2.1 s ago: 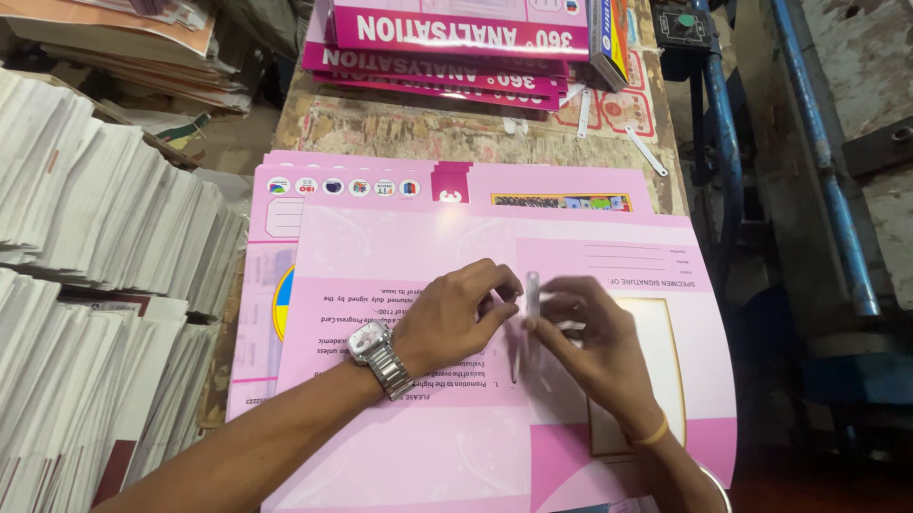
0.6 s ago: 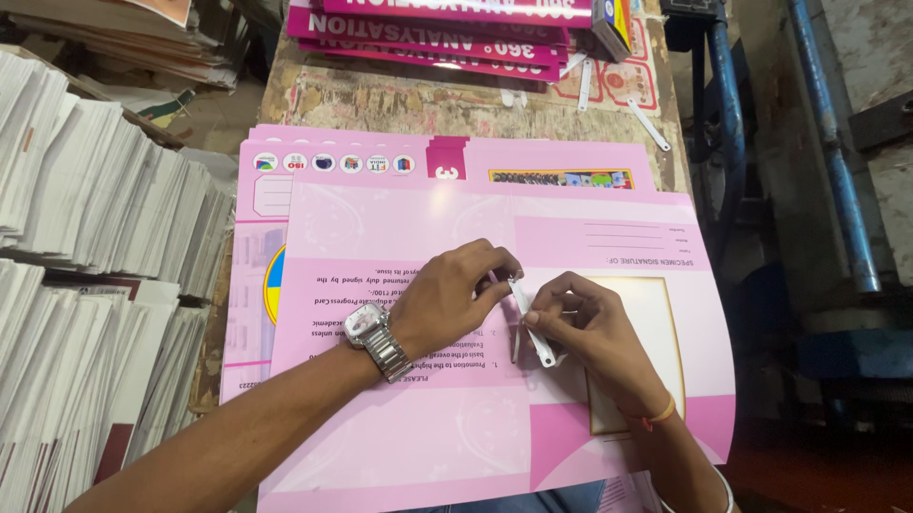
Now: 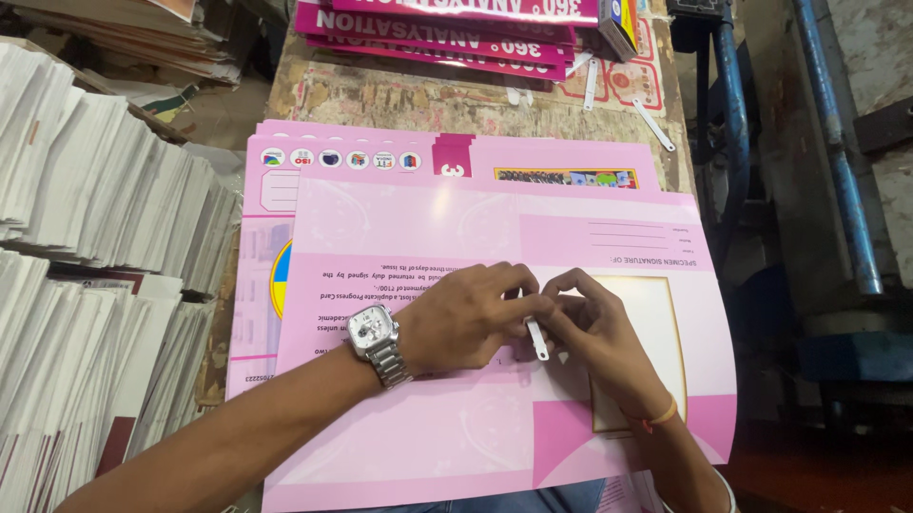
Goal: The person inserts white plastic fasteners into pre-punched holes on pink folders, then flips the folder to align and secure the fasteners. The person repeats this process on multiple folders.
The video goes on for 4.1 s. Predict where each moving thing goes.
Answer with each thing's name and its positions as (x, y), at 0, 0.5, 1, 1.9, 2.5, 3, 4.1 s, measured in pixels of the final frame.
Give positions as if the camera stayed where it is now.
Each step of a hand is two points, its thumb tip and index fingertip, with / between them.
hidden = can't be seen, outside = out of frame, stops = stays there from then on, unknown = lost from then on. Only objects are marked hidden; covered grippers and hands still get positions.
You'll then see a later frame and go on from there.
white plastic fastener strip: (534, 329) (541, 320) (568, 298) (536, 325) (535, 322) (529, 330) (527, 312)
left hand: (520, 336)/(546, 310) (508, 298)/(522, 276) (514, 285)/(513, 268) (508, 287)/(518, 283) (510, 288)/(516, 282) (499, 342)/(551, 315) (498, 339)/(525, 312)
right hand: (540, 312)/(541, 304) (541, 312)/(539, 301) (589, 290)/(568, 294) (537, 328)/(542, 329) (532, 327)/(537, 330) (538, 323)/(556, 302) (527, 348)/(557, 330)

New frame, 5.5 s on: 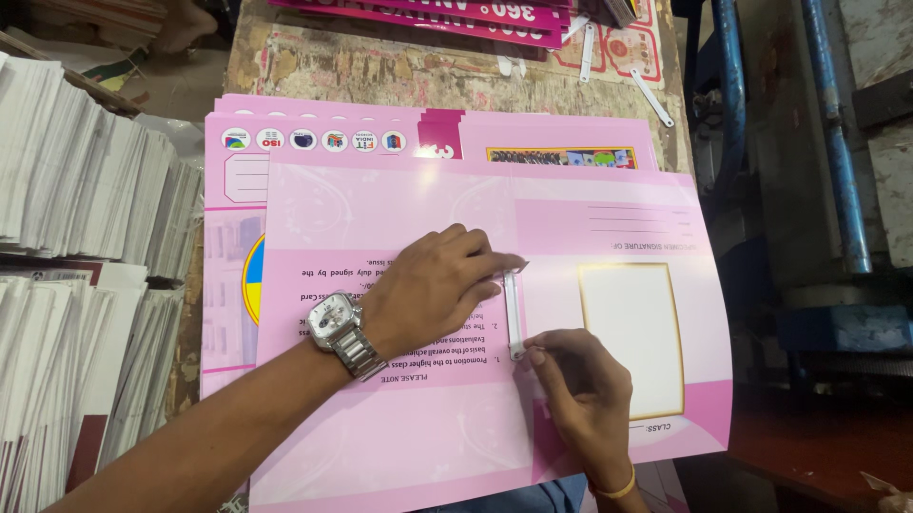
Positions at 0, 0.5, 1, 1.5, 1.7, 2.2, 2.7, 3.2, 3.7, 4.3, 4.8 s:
white plastic fastener strip: (512, 313) (512, 315) (514, 313) (539, 314) (545, 321) (607, 293) (555, 324) (552, 304) (560, 319) (563, 321) (550, 333)
left hand: (495, 291)/(512, 270) (495, 286)/(508, 269) (501, 280)/(509, 267) (512, 289)/(525, 269) (514, 307)/(523, 285) (528, 334)/(541, 266) (539, 315)/(548, 294) (532, 296)/(532, 271) (516, 284)/(515, 280) (517, 283)/(517, 282) (512, 326)/(552, 297)
right hand: (535, 354)/(540, 342) (530, 351)/(534, 336) (538, 329)/(536, 303) (536, 324)/(541, 296) (541, 326)/(540, 316) (612, 299)/(595, 254) (557, 333)/(563, 319) (549, 308)/(564, 280) (554, 306)/(557, 305) (556, 311)/(561, 308) (543, 312)/(544, 307)

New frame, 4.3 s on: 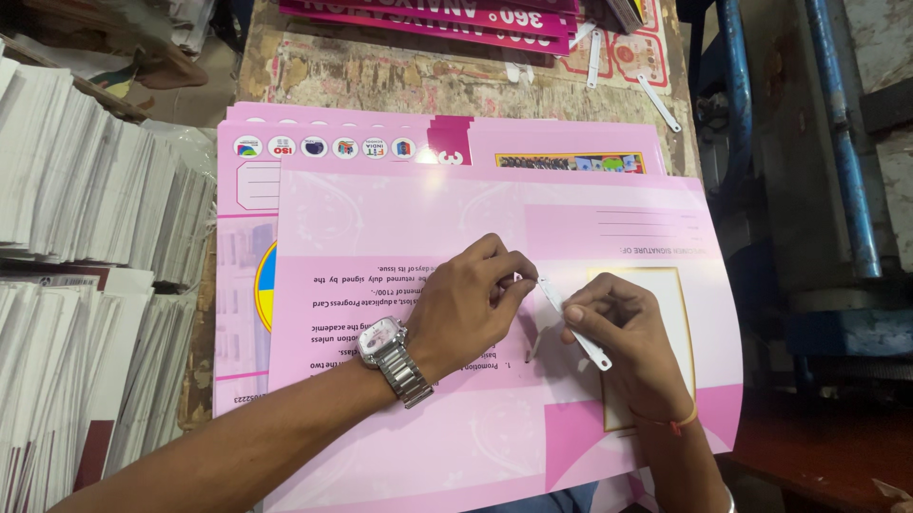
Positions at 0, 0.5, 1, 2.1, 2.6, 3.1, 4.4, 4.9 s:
white plastic fastener strip: (573, 323) (562, 335) (536, 328) (538, 318) (524, 323) stops
left hand: (529, 285)/(529, 284) (524, 328)/(564, 299) (533, 330)/(552, 312) (534, 332)/(533, 312) (505, 324)/(524, 315) (518, 346)/(519, 335) (521, 341)/(524, 334) (519, 336)/(521, 334)
right hand: (567, 313)/(571, 311) (554, 314)/(554, 310) (559, 305)/(540, 299) (543, 343)/(563, 321) (542, 352)/(540, 335) (534, 348)/(566, 324) (532, 378)/(532, 348) (535, 362)/(530, 341)

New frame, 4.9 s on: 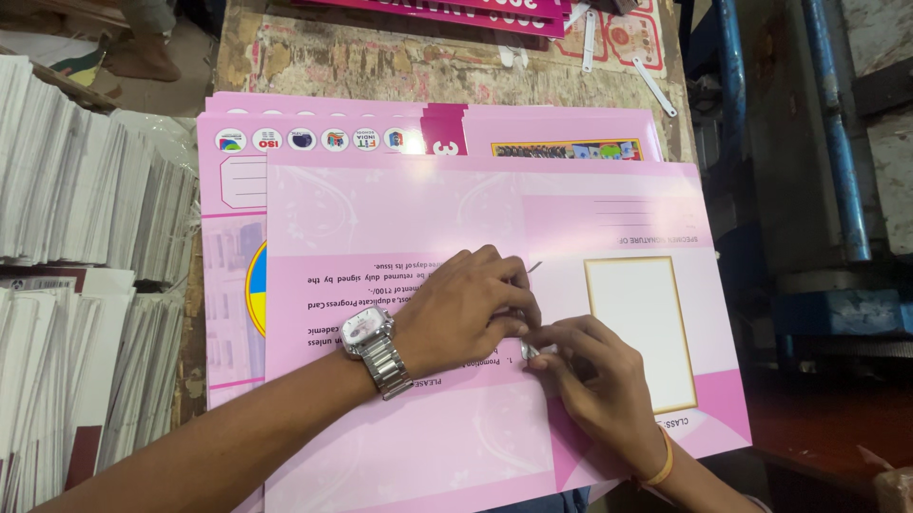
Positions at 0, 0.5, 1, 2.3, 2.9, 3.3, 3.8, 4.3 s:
left hand: (521, 334)/(524, 332) (513, 316)/(512, 306) (519, 322)/(515, 315) (521, 328)/(517, 322) (520, 319)/(513, 313) (520, 319)/(516, 310) (514, 287)/(521, 266) (518, 287)/(523, 273)
right hand: (537, 359)/(532, 338) (529, 347)/(533, 328) (530, 357)/(533, 339) (539, 361)/(533, 342) (539, 344)/(538, 326) (534, 346)/(535, 322) (540, 366)/(537, 329) (557, 329)/(542, 312)

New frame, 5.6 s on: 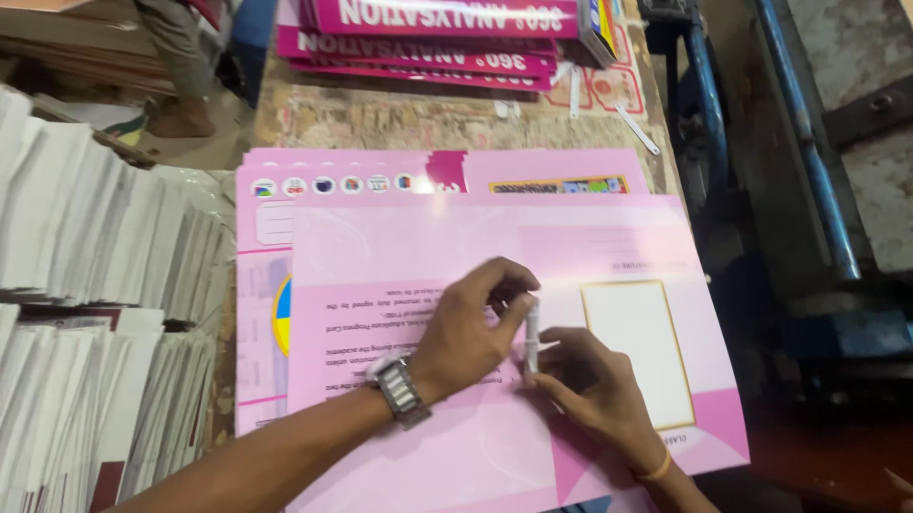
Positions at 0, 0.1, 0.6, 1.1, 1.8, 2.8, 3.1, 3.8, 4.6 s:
white plastic fastener strip: (532, 335) (530, 334) (527, 333) (517, 332) (523, 329) (517, 328) (528, 309) (547, 325) (578, 362)
left hand: (532, 303)/(532, 287) (526, 305)/(527, 287) (529, 324)/(529, 303) (522, 319)/(517, 308) (534, 338)/(519, 311) (523, 341)/(523, 322) (534, 327)/(533, 275) (533, 313)/(548, 287) (549, 348)/(544, 346)
right hand: (532, 382)/(542, 340) (532, 377)/(546, 336) (537, 372)/(555, 338) (532, 376)/(542, 342) (552, 372)/(557, 355) (552, 362)/(552, 356) (547, 376)/(571, 329) (570, 365)/(577, 355) (565, 376)/(587, 349)

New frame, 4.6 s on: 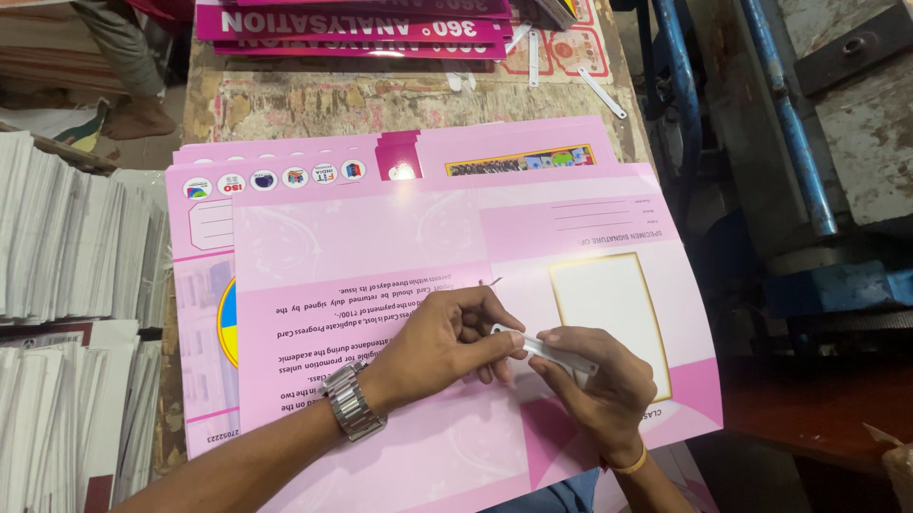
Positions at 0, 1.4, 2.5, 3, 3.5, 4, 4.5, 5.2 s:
white plastic fastener strip: (545, 351) (524, 313) (533, 331) (531, 336) (530, 339) (531, 345) (505, 375) (508, 370)
left hand: (513, 338)/(509, 336) (494, 310)/(488, 308) (499, 324)/(489, 326) (502, 329)/(488, 332) (499, 329)/(489, 328) (507, 338)/(494, 335) (527, 381)/(523, 371) (532, 371)/(530, 366)
right hand: (534, 365)/(554, 336) (580, 327)/(580, 315) (582, 351)/(590, 329) (577, 357)/(585, 336) (566, 366)/(580, 342) (567, 367)/(583, 347) (543, 386)/(551, 361) (552, 375)/(558, 357)

